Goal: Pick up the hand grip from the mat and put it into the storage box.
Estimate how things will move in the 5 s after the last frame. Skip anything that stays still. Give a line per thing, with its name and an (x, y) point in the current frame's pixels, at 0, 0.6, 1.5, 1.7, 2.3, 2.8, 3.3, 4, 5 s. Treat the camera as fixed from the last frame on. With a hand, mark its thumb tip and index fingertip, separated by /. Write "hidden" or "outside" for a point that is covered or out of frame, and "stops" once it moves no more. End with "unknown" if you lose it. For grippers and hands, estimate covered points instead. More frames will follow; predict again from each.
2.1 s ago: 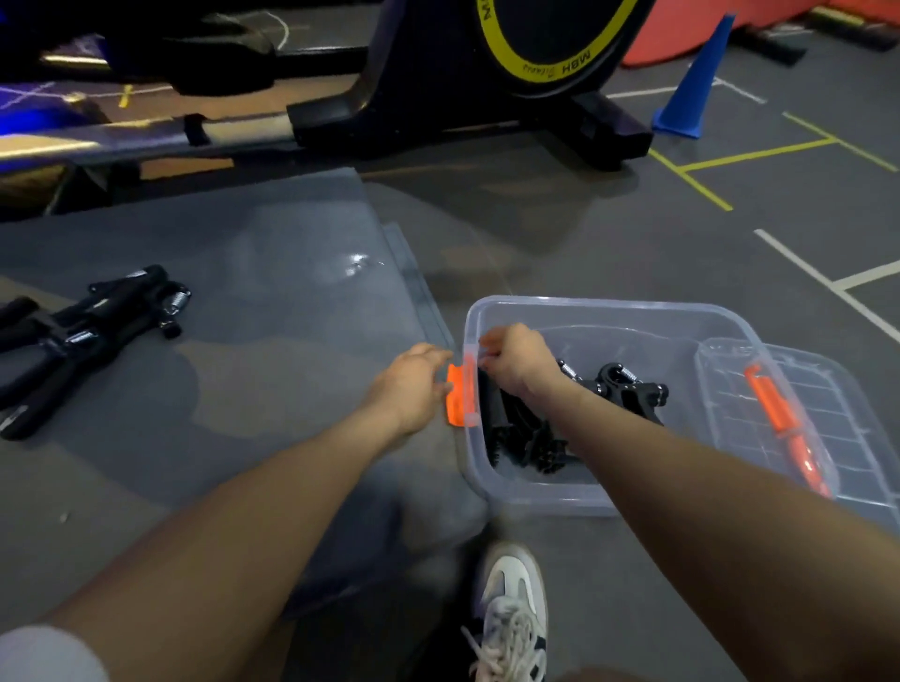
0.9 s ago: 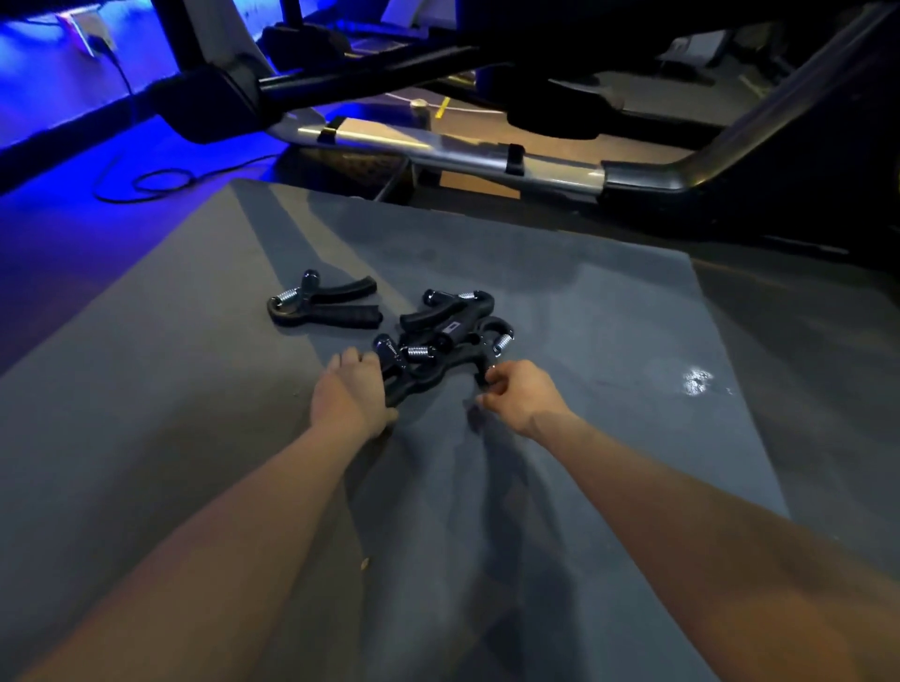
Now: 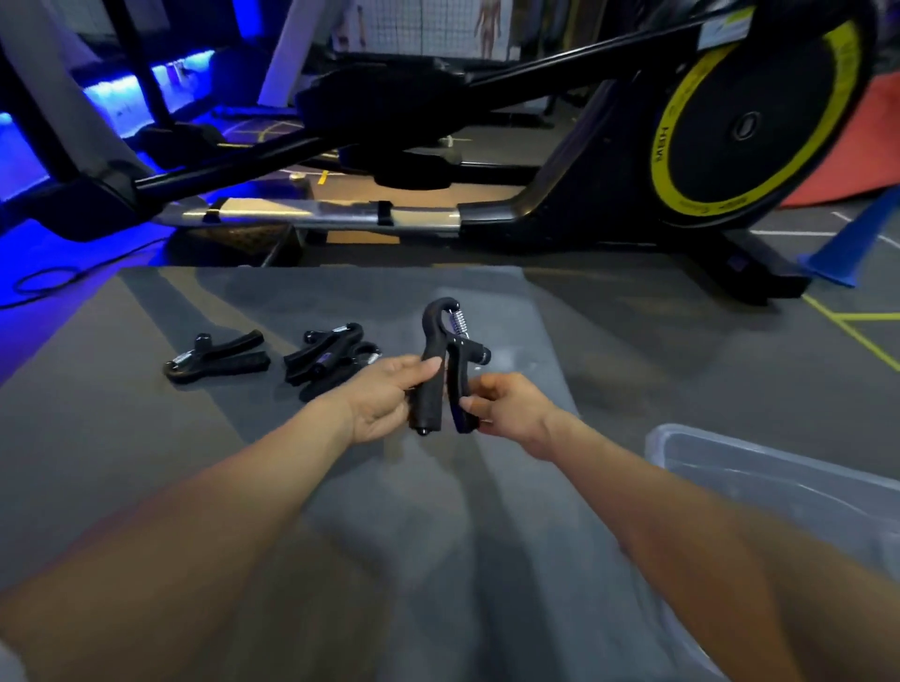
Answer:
black hand grip: (447, 363) (723, 466) (732, 555) (734, 555) hidden hidden hidden hidden (705, 554)
black hand grip: (323, 350) (323, 350) (323, 350) (323, 350) (323, 350) (334, 344) (331, 327) (626, 370) (823, 577)
left hand: (438, 362)/(453, 367) (688, 488)/(671, 451) (674, 519)/(671, 452) (677, 519)/(670, 453) (464, 399)/(455, 377) (331, 359)/(315, 352) (314, 325)/(319, 339) (593, 392)/(596, 396) (763, 587)/(748, 526)
right hand: (467, 407)/(456, 408) (748, 509)/(764, 511) (792, 588)/(790, 571) (785, 571)/(788, 558) (520, 388)/(531, 375) (374, 374)/(387, 365) (369, 362)/(383, 357) (633, 408)/(635, 407) (890, 608)/(876, 601)

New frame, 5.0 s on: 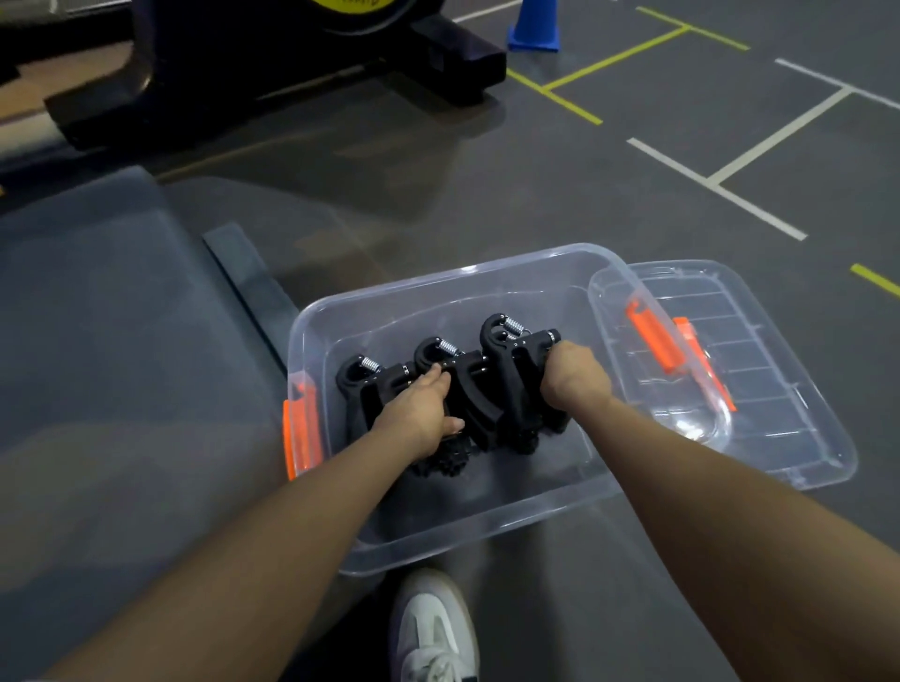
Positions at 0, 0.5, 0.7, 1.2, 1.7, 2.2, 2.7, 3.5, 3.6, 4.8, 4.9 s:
black hand grip: (523, 368) (523, 376) (513, 378) hidden hidden hidden hidden (504, 409) stops
black hand grip: outside outside outside outside outside outside outside (366, 300) (378, 320) (355, 432) (355, 432)
left hand: (459, 418)/(445, 362) (459, 420)/(446, 366) (440, 392)/(433, 352) outside outside outside outside (360, 329)/(365, 332) (375, 348)/(377, 359) (169, 396)/(160, 352) (43, 406)/(40, 364)
right hand: (560, 374)/(557, 370) (560, 379)/(556, 368) (515, 353)/(507, 338) outside outside outside outside (383, 343)/(410, 344) (400, 364)/(417, 358) (222, 357)/(248, 313) (93, 356)/(130, 300)

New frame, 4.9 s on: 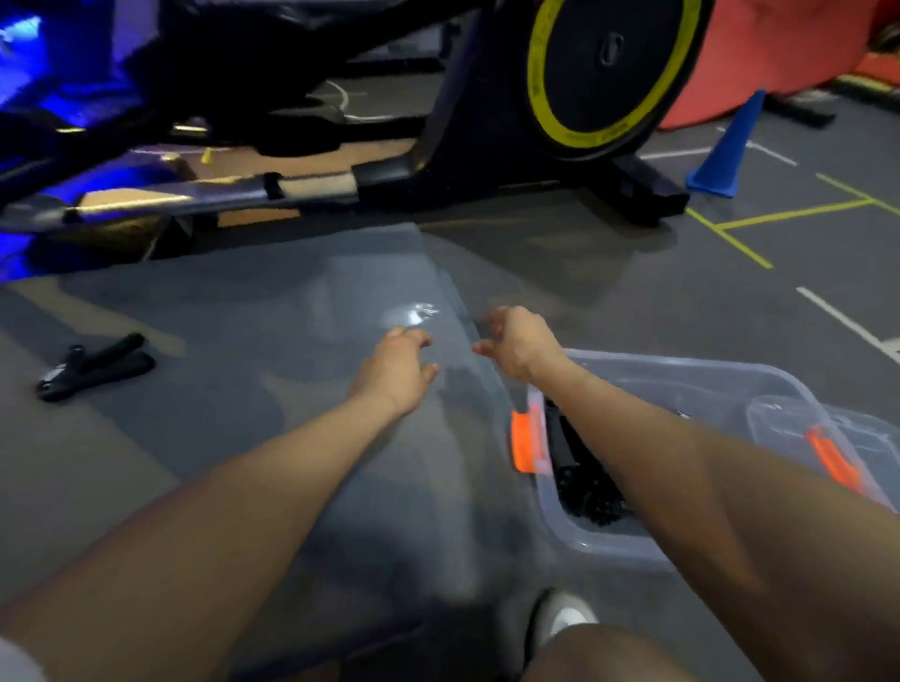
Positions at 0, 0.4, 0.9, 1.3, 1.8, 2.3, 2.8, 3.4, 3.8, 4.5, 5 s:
black hand grip: (90, 368) (90, 368) (89, 367) (97, 371) (172, 368) (358, 345) (511, 332) (628, 347) (659, 400) (633, 441) (633, 443)
left hand: (434, 365)/(427, 340) (201, 357)/(192, 335) (150, 368)/(138, 349) (146, 369)/(141, 357) (216, 374)/(224, 355) (368, 410)/(402, 376) (508, 324)/(494, 367) (625, 388)/(626, 370) (617, 427)/(607, 398) (600, 450)/(586, 411) (608, 446)/(594, 417)
right hand: (473, 345)/(485, 319) (239, 336)/(260, 312) (187, 362)/(200, 343) (205, 361)/(217, 349) (242, 345)/(258, 331) (405, 330)/(410, 348) (554, 331)/(550, 333) (663, 399)/(685, 398) (699, 428)/(699, 420) (666, 463)/(676, 456) (671, 456)/(674, 450)

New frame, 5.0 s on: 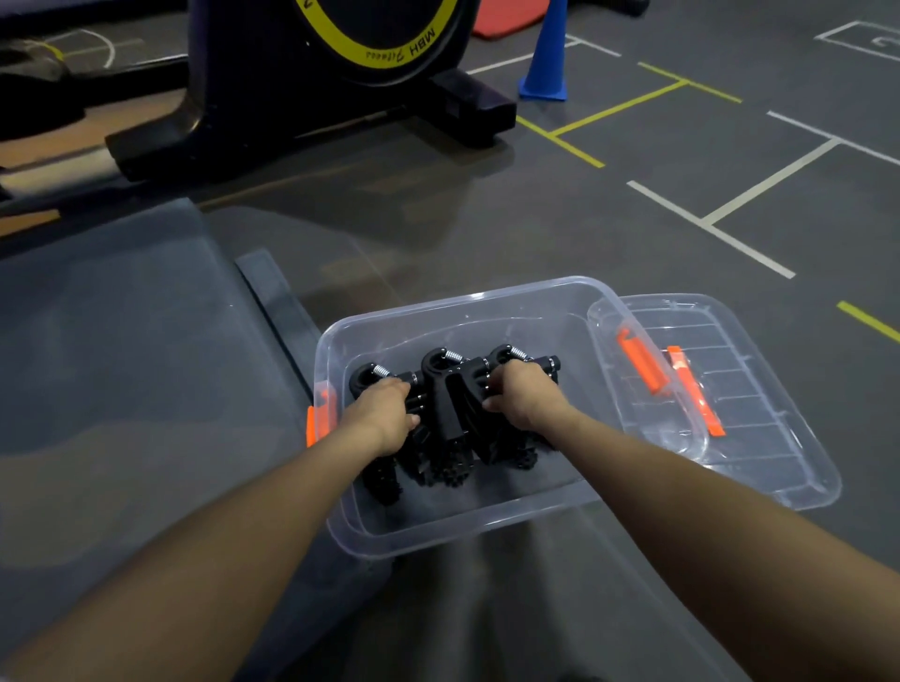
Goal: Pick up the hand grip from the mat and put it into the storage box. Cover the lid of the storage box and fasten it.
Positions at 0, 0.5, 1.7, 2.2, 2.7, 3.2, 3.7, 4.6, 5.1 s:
clear lid with orange handle: (702, 394) (702, 394) (780, 388) (853, 316) (572, 316) (498, 380) (490, 385) (488, 393) (489, 392)
left hand: (417, 414)/(406, 382) (691, 399)/(691, 373) (828, 459)/(834, 448) (845, 248)/(836, 251) (388, 316)/(422, 319) (336, 414)/(339, 415) (326, 421)/(317, 405) (594, 383)/(561, 336) (613, 393)/(581, 334)
right hand: (487, 402)/(493, 392) (741, 386)/(743, 370) (868, 470)/(857, 465) outside (654, 348)/(676, 361) (602, 356)/(643, 330) (659, 373)/(667, 361) (646, 376)/(661, 374) (646, 381)/(650, 375)

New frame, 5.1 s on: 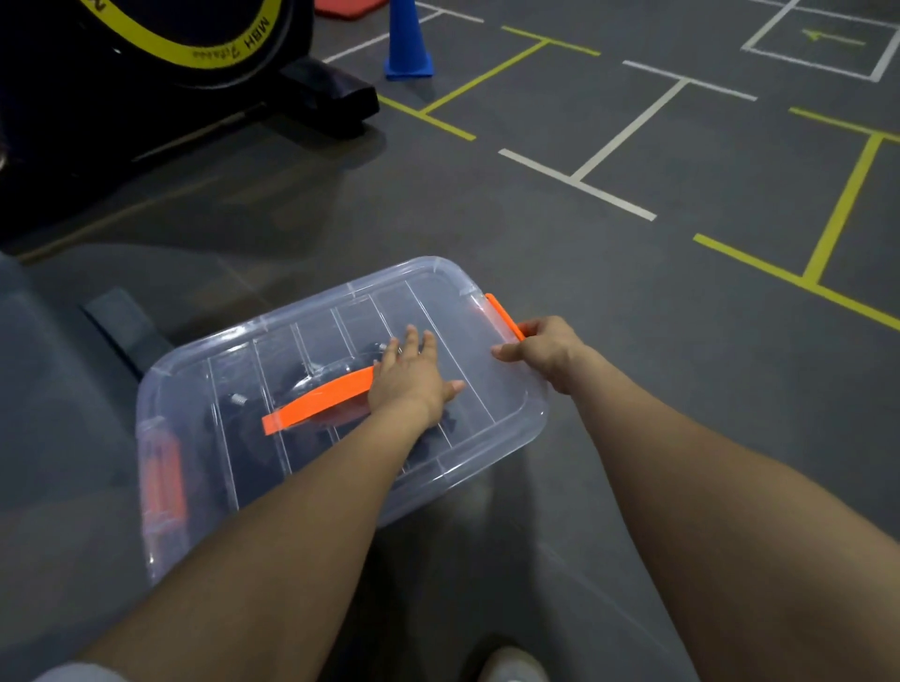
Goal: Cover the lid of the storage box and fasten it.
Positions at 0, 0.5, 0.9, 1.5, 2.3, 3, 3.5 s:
clear lid with orange handle: (337, 401) (331, 404) (338, 405) (338, 399) (332, 408) (325, 381) (271, 308)
clear storage box with orange latches: (343, 426) (343, 426) (343, 426) (343, 426) (350, 436) (340, 417) (289, 344)
left hand: (459, 375)/(425, 322) (443, 376)/(418, 331) (201, 429)/(188, 402) (181, 476)/(162, 481) (193, 465)/(173, 429) (315, 518)/(295, 439) (280, 419)/(258, 361)
right hand: (490, 356)/(500, 347) (494, 346)/(503, 328) (269, 429)/(282, 389) (245, 458)/(248, 394) (274, 469)/(279, 417) (414, 429)/(382, 401) (345, 328)/(328, 324)

